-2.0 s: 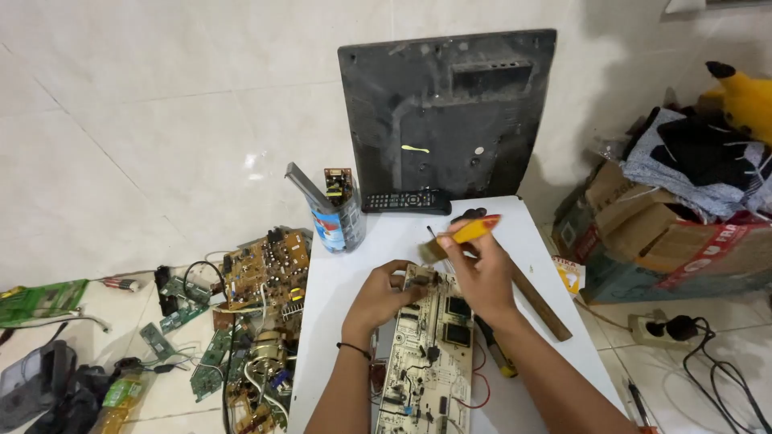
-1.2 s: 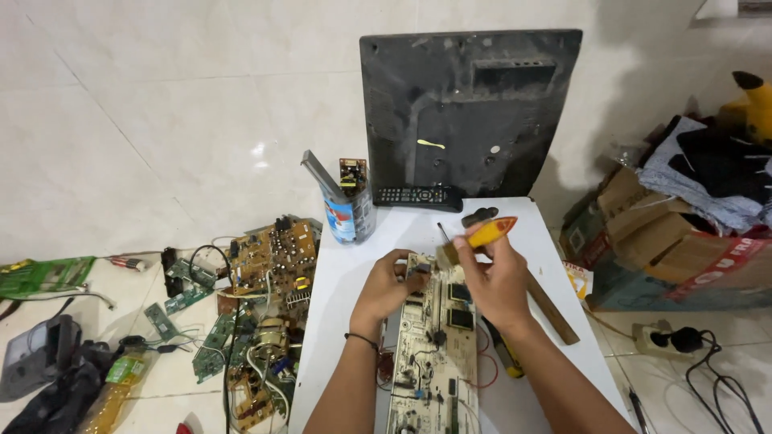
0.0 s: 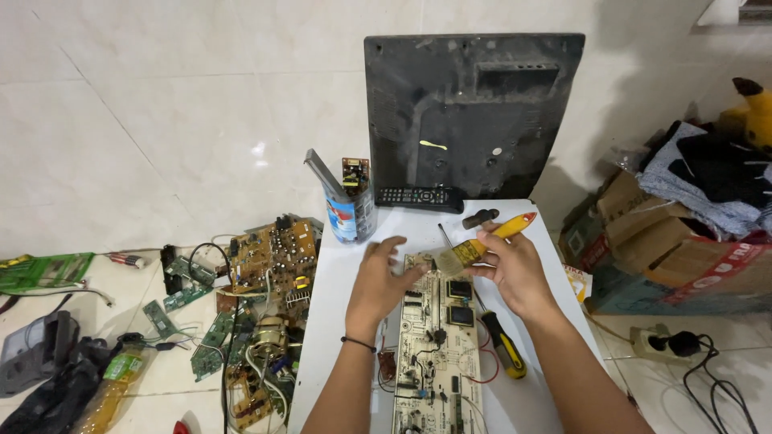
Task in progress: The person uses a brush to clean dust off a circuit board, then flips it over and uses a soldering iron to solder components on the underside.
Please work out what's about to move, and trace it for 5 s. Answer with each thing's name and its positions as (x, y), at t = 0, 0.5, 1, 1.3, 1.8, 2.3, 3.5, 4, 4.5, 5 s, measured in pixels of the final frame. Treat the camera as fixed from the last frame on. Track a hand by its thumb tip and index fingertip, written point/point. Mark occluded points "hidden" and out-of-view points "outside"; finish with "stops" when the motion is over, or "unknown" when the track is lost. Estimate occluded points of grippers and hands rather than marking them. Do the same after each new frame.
small yellow-handled paintbrush: (485, 242) (479, 239) (478, 239) (477, 240) (479, 239) (481, 241) (469, 252) (513, 247) (483, 295) (465, 268)
long cream and green circuit board: (437, 356) (437, 356) (437, 356) (437, 356) (437, 356) (437, 356) (442, 358) (385, 330) (394, 331) (411, 339)
black and yellow screwdriver: (481, 306) (481, 306) (481, 306) (481, 306) (481, 306) (481, 306) (481, 306) (481, 306) (496, 308) (465, 286)
left hand: (426, 269)/(405, 243) (437, 264)/(435, 247) (435, 264)/(426, 251) (436, 265)/(428, 253) (428, 261)/(426, 250) (428, 259)/(411, 242) (423, 259)/(423, 253) (335, 230)/(339, 215) (345, 233)/(348, 219) (388, 241)/(388, 228)
right hand: (479, 231)/(485, 229) (469, 237)/(471, 230) (469, 238)/(471, 231) (466, 241)/(470, 233) (467, 235)/(469, 233) (467, 237)/(473, 232) (454, 256)/(460, 252) (505, 223)/(501, 229) (481, 308)/(494, 305) (465, 278)/(471, 277)

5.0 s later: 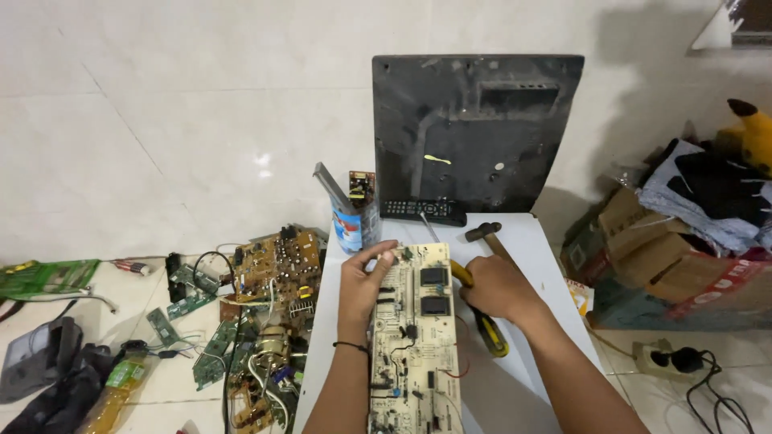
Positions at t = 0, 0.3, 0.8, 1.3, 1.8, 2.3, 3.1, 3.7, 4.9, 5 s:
small yellow-handled paintbrush: (467, 278) (489, 275) (505, 276) (483, 255) (475, 234) (508, 234) (471, 277) (469, 277) (480, 267) (483, 268)
long cream and green circuit board: (415, 348) (418, 355) (423, 360) (424, 360) (427, 356) (444, 353) stops
black and yellow screwdriver: (468, 297) (488, 295) (500, 298) (461, 268) (455, 242) stops
wooden-handled hammer: (502, 253) (502, 253) (504, 270) (467, 249) (464, 228) stops
left hand: (393, 251)/(392, 239) (404, 259)/(404, 248) (414, 268)/(416, 260) (413, 273)/(416, 263) (413, 270)/(415, 261) (417, 267)/(417, 255) (423, 281)/(418, 260) (421, 275)/(413, 257) (412, 278)/(402, 261) (412, 278)/(402, 261)
right hand: (467, 289)/(474, 288) (473, 297)/(498, 268) (492, 304)/(520, 282) (475, 274)/(476, 251) (474, 248)/(471, 228) (508, 215)/(492, 224) (452, 289)/(446, 286) (451, 283)/(442, 278) (469, 265)/(465, 264) (467, 272)/(465, 274)

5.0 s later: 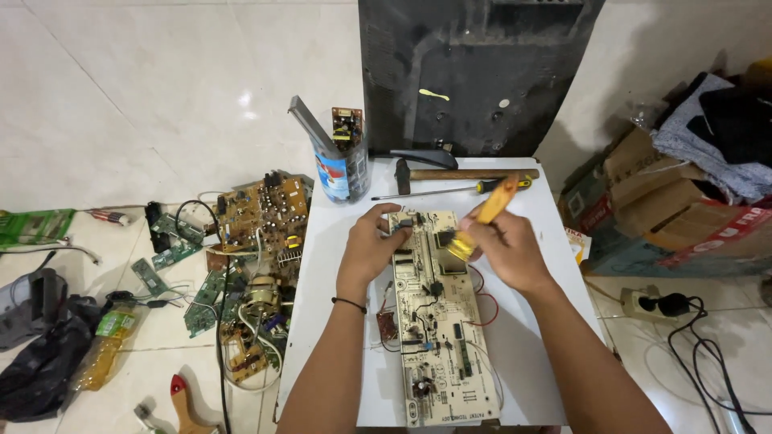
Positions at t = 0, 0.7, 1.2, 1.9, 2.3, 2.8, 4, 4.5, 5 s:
small yellow-handled paintbrush: (482, 219) (511, 209) (506, 212) (520, 205) (487, 212) stops
long cream and green circuit board: (439, 311) (438, 312) (437, 314) (433, 313) (430, 313) (420, 299) (441, 315) (436, 311) (432, 308)
orange soldering iron: hidden hidden hidden (638, 403) (638, 403) (638, 403) hidden (758, 260) (625, 240)
right hand: (465, 223)/(462, 225) (507, 194)/(498, 207) (501, 191)/(493, 221) (519, 196)/(524, 198) (513, 204)/(509, 209) (753, 361)/(746, 374) unknown

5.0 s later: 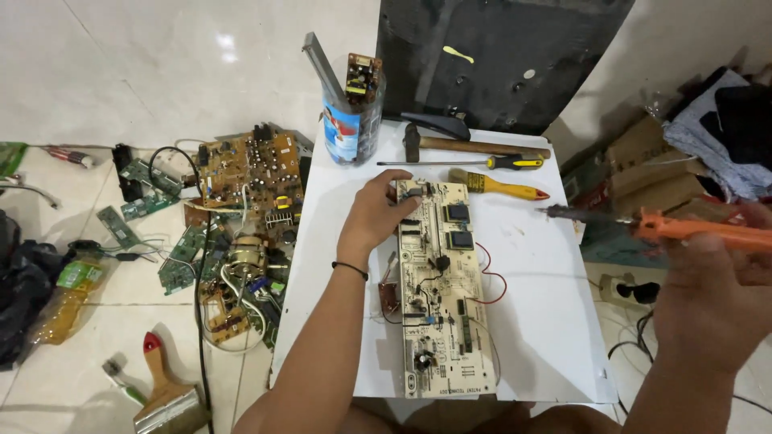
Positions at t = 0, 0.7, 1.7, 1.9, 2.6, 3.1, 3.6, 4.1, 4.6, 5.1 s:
long cream and green circuit board: (442, 281) (443, 281) (546, 304) (493, 337) (445, 280) (455, 273) (449, 266) (454, 274) stops
orange soldering iron: (671, 228) (579, 179) (591, 184) (587, 184) (579, 192) (586, 191) (643, 287) (605, 337) (597, 355) (593, 354)
left hand: (419, 196)/(411, 178) (418, 182)/(400, 176) (512, 372)/(504, 339) (469, 428)/(482, 388) (408, 366)/(432, 343) (471, 294)/(460, 270) (478, 344)/(477, 293) (460, 319)/(457, 313) (457, 322)/(452, 314) (453, 322)/(449, 317)
right hand: (707, 234)/(731, 220) (589, 167)/(578, 184) (600, 179)/(594, 195) (597, 178)/(591, 196) (586, 175)/(585, 204) (594, 174)/(592, 204) (648, 280)/(643, 300) (584, 321)/(597, 347) (578, 335)/(595, 358) (571, 336)/(589, 361)

